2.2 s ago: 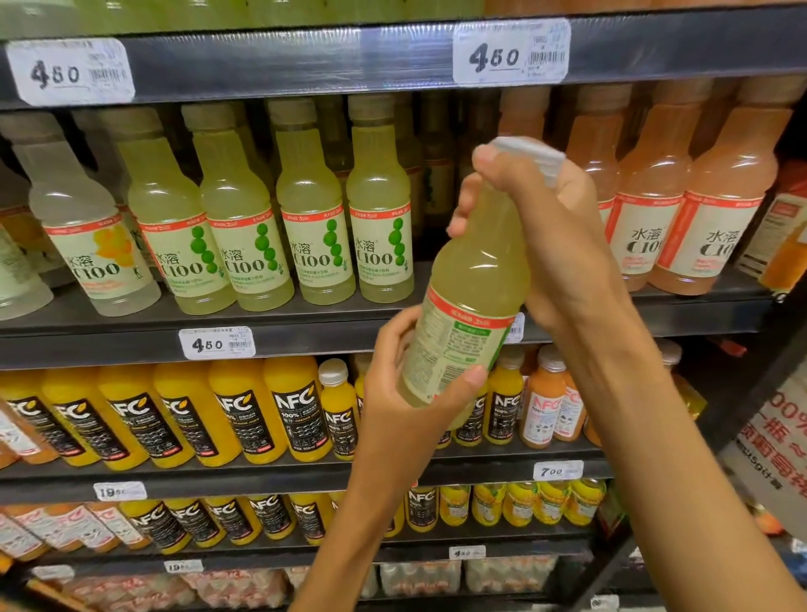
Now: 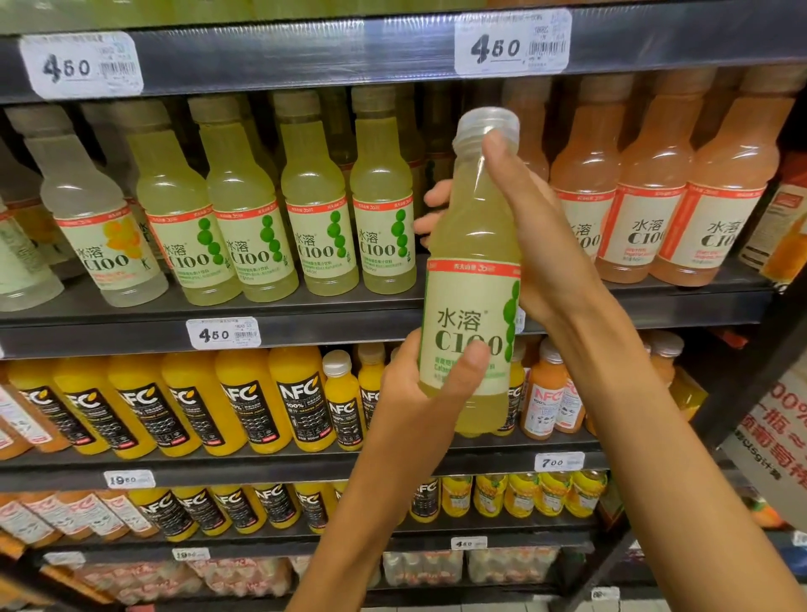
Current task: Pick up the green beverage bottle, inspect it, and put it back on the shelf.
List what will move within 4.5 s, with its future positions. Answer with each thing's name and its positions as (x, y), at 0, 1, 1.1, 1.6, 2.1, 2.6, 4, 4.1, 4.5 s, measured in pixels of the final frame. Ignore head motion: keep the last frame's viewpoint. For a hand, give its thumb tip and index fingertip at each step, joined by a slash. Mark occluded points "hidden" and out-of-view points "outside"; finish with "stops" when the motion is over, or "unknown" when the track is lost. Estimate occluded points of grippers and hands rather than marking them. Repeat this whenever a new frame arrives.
green C100 beverage bottle: (473, 278) (449, 269) (449, 272) (466, 281) (457, 273) (457, 263) (456, 272) (462, 282) (454, 287)
left hand: (491, 354)/(492, 338) (482, 371)/(456, 312) (478, 373)/(447, 309) (489, 390)/(479, 336) (435, 317)/(463, 311) (436, 306)/(467, 300) (409, 313)/(469, 319) (411, 315)/(490, 334) (434, 316)/(456, 322)
right hand: (487, 133)/(439, 169) (450, 138)/(415, 122) (452, 139)/(418, 104) (462, 145)/(398, 146) (478, 130)/(416, 168) (460, 131)/(432, 163) (461, 131)/(414, 167) (458, 133)/(413, 170) (449, 146)/(416, 183)

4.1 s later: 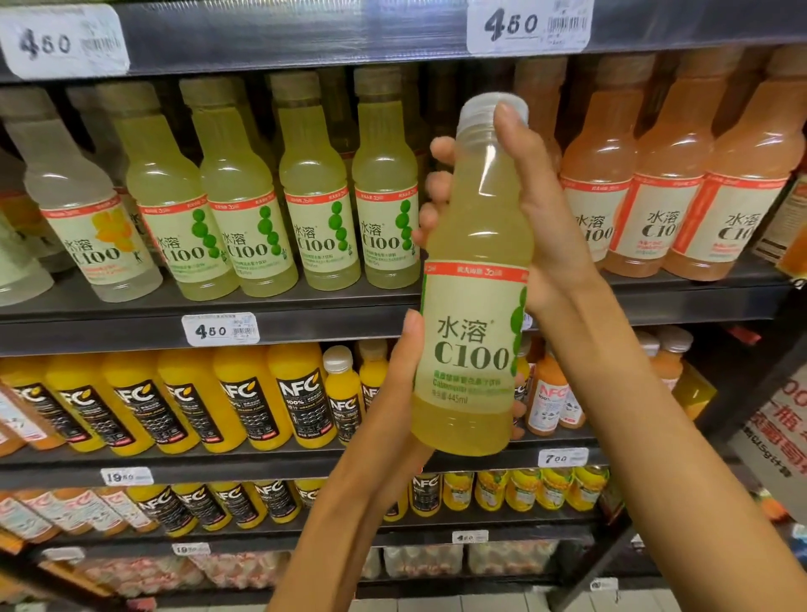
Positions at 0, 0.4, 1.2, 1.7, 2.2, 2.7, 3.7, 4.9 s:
green C100 beverage bottle: (474, 278) (465, 283) (478, 272) (476, 258) (482, 265) (507, 297) (470, 270) (482, 308)
left hand: (420, 313)/(502, 332) (446, 315)/(465, 319) (493, 381)/(485, 328) (482, 372)/(492, 326) (496, 381)/(464, 306) (527, 441)/(509, 352) (432, 301)/(492, 300) (455, 311)/(525, 312)
right hand: (473, 116)/(423, 157) (461, 131)/(424, 171) (486, 126)/(452, 163) (500, 117)/(436, 140) (512, 166)/(459, 117) (481, 177)/(433, 143) (470, 113)/(437, 150) (444, 196)/(419, 229)

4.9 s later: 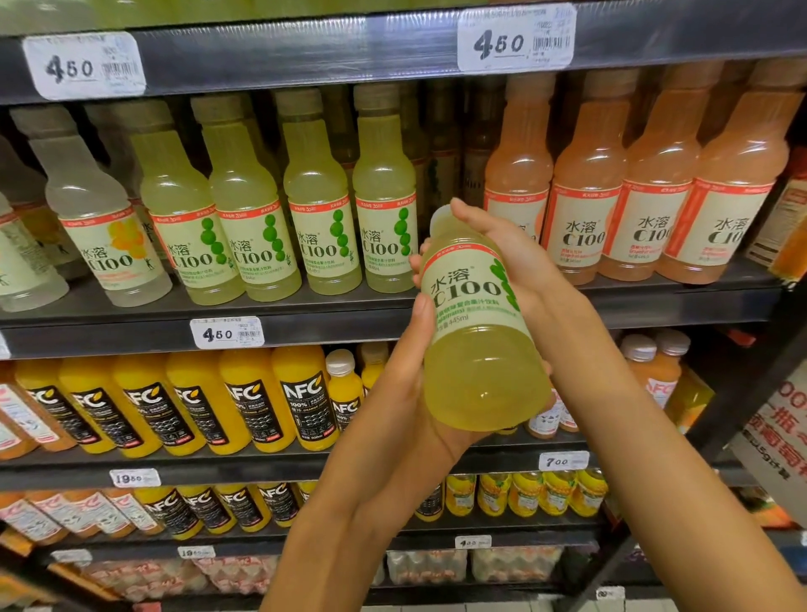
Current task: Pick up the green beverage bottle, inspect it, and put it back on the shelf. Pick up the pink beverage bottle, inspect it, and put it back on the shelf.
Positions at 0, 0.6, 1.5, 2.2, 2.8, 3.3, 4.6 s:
green C100 beverage bottle: (474, 309) (468, 290) (465, 296) (451, 209) (452, 201) (448, 190) (448, 193)
pink C100 beverage bottle: (517, 187) (517, 187) (517, 187) (517, 187) (517, 187) (517, 187) (558, 273)
left hand: (443, 309)/(515, 312) (482, 349)/(486, 323) (489, 379)/(458, 303) (470, 279)/(428, 227) (474, 271)/(411, 230) (458, 266)/(413, 235) (546, 333)/(548, 319)
right hand: (439, 203)/(416, 235) (482, 140)/(428, 165) (467, 226)/(464, 165) (462, 147)/(456, 127) (463, 171)/(489, 119) (449, 174)/(471, 148) (587, 113)/(532, 138)

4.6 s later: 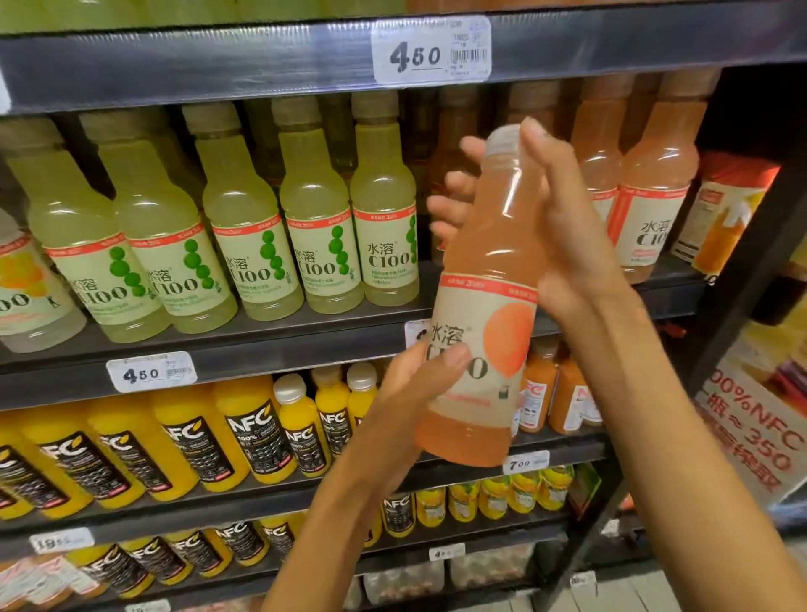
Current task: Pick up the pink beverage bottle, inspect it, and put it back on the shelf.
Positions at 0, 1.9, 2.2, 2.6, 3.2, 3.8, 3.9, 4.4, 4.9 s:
pink C100 beverage bottle: (488, 297) (716, 408) (768, 389) (688, 379) (672, 358) (767, 385) (763, 392) (629, 355) (595, 328)
left hand: (483, 357)/(491, 334) (696, 460)/(648, 415) (673, 416)/(641, 389) (644, 417)/(587, 370) (649, 441)/(585, 358) (630, 455)/(582, 355) (653, 492)/(583, 370) (534, 365)/(596, 386) (531, 348)/(564, 353)
right hand: (508, 127)/(458, 152) (571, 233)/(514, 263) (616, 177)/(569, 210) (600, 187)/(538, 227) (607, 164)/(528, 189) (698, 255)/(560, 182) (667, 245)/(533, 194) (564, 171)/(511, 209) (544, 172)/(497, 206)

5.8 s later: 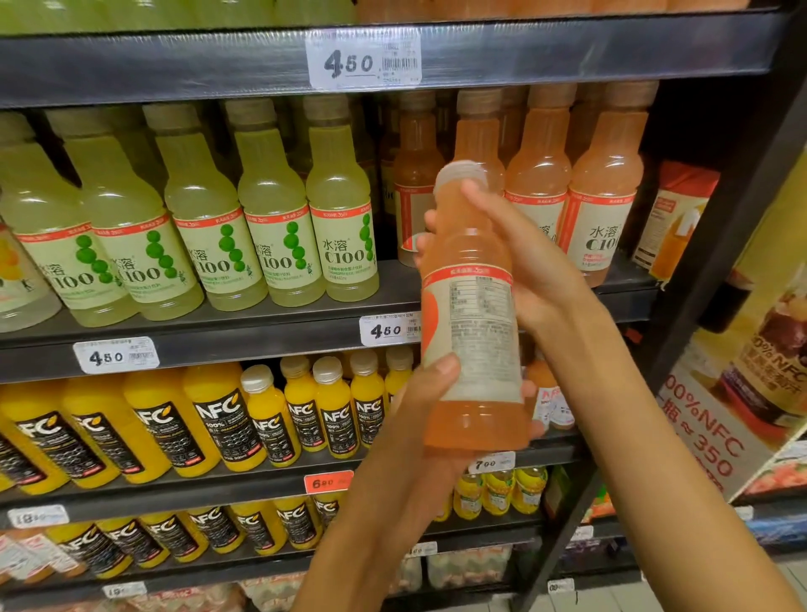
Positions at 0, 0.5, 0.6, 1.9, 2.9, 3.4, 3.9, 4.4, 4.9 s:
pink C100 beverage bottle: (469, 303) (464, 301) (468, 306) (507, 340) (476, 319) (465, 302) (445, 264) (430, 224) (411, 209)
left hand: (477, 368)/(498, 336) (501, 390)/(505, 346) (494, 394)/(507, 351) (498, 438)/(482, 355) (482, 368)/(494, 352) (483, 365)/(490, 342) (482, 349)/(447, 302) (446, 289)/(405, 251) (435, 272)/(380, 234)
right hand: (453, 191)/(426, 207) (463, 181)/(427, 180) (461, 195)/(415, 197) (479, 242)/(444, 199) (481, 201)/(452, 226) (455, 193)/(433, 210) (456, 183)/(439, 136) (435, 131)/(438, 127) (408, 135)/(421, 146)

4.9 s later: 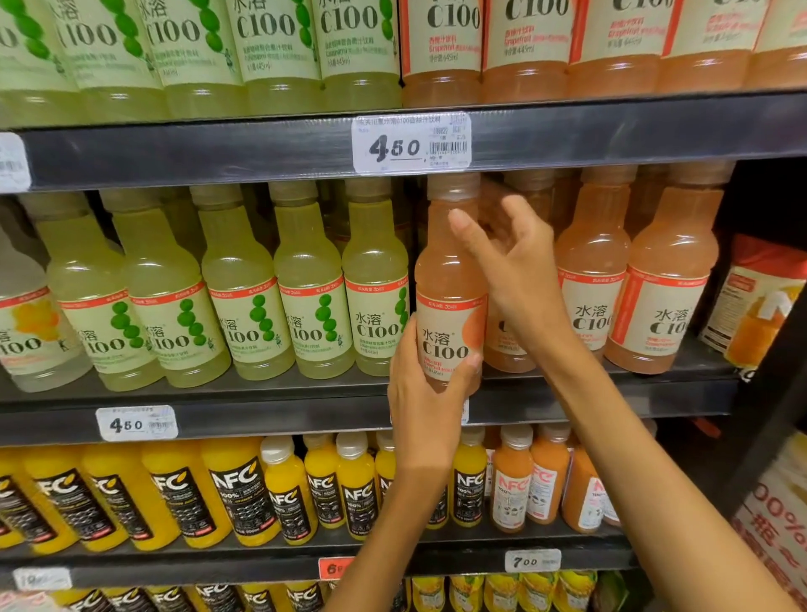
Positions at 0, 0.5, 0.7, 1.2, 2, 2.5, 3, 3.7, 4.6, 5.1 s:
pink C100 beverage bottle: (511, 297) (511, 297) (511, 297) (511, 297) (553, 306) (577, 433) (577, 476) (593, 510) (634, 483) (629, 501)
left hand: (475, 352)/(416, 307) (457, 367)/(408, 326) (455, 361)/(411, 325) (479, 361)/(451, 316) (571, 394)/(501, 323) (536, 467)/(553, 437) (518, 456)/(594, 476) (579, 506)/(650, 474) (614, 579)/(572, 460) (612, 536)/(554, 426)
right hand: (452, 214)/(465, 223) (446, 225)/(477, 218) (445, 233)/(479, 224) (547, 211)/(566, 194) (537, 225)/(543, 193) (570, 237)/(510, 260) (581, 242)/(510, 277) (532, 294)/(507, 324) (591, 259)/(542, 243) (558, 463)/(539, 368)

